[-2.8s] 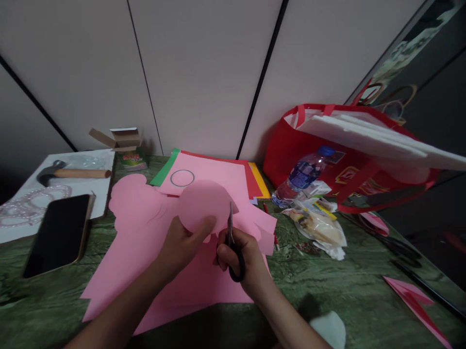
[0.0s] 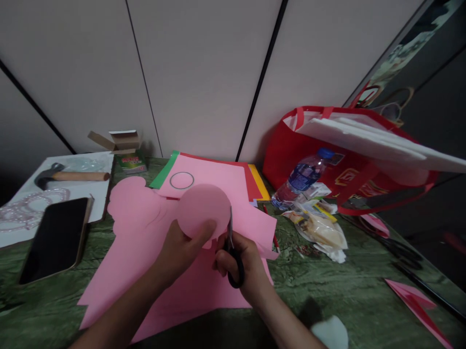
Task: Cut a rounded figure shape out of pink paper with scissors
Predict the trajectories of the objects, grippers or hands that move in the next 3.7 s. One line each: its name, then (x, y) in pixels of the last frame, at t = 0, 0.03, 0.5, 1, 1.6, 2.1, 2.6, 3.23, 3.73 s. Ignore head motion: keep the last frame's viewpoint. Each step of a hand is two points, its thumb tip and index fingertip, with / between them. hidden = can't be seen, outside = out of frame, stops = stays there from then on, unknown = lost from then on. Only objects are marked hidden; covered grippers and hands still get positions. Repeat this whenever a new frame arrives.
black-handled scissors: (231, 246) (231, 246) (231, 247) (231, 248) (231, 247) (228, 248) (228, 246) (227, 246) (239, 238)
round pink paper cutout: (204, 211) (204, 211) (203, 214) (203, 214) (203, 210) (148, 217) stops
left hand: (214, 222)/(215, 239) (214, 221)/(215, 240) (215, 225)/(215, 229) (213, 224)/(216, 233) (211, 222)/(210, 231) (180, 200)/(170, 192) (95, 212)/(67, 216) (100, 213)/(45, 205) (182, 232)/(193, 209)
right hand: (211, 253)/(220, 253) (211, 253)/(220, 254) (209, 255)/(217, 249) (212, 255)/(218, 251) (215, 256)/(220, 258) (208, 254)/(216, 249) (208, 246)/(216, 246) (208, 248)/(215, 247) (220, 234)/(225, 241)

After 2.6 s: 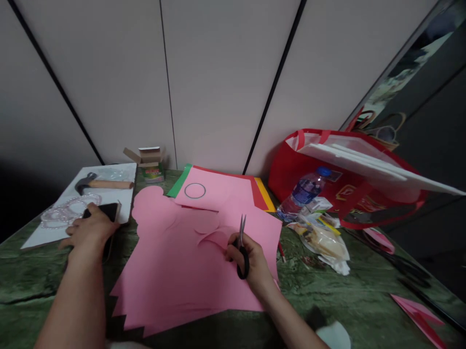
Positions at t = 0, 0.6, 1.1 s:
black-handled scissors: (241, 246) (240, 247) (251, 241)
left hand: (124, 214)/(101, 216) (128, 215)/(86, 206) (197, 236)/(207, 215)
right hand: (225, 245)/(230, 246) (225, 247)/(229, 247) (234, 236)/(238, 243)

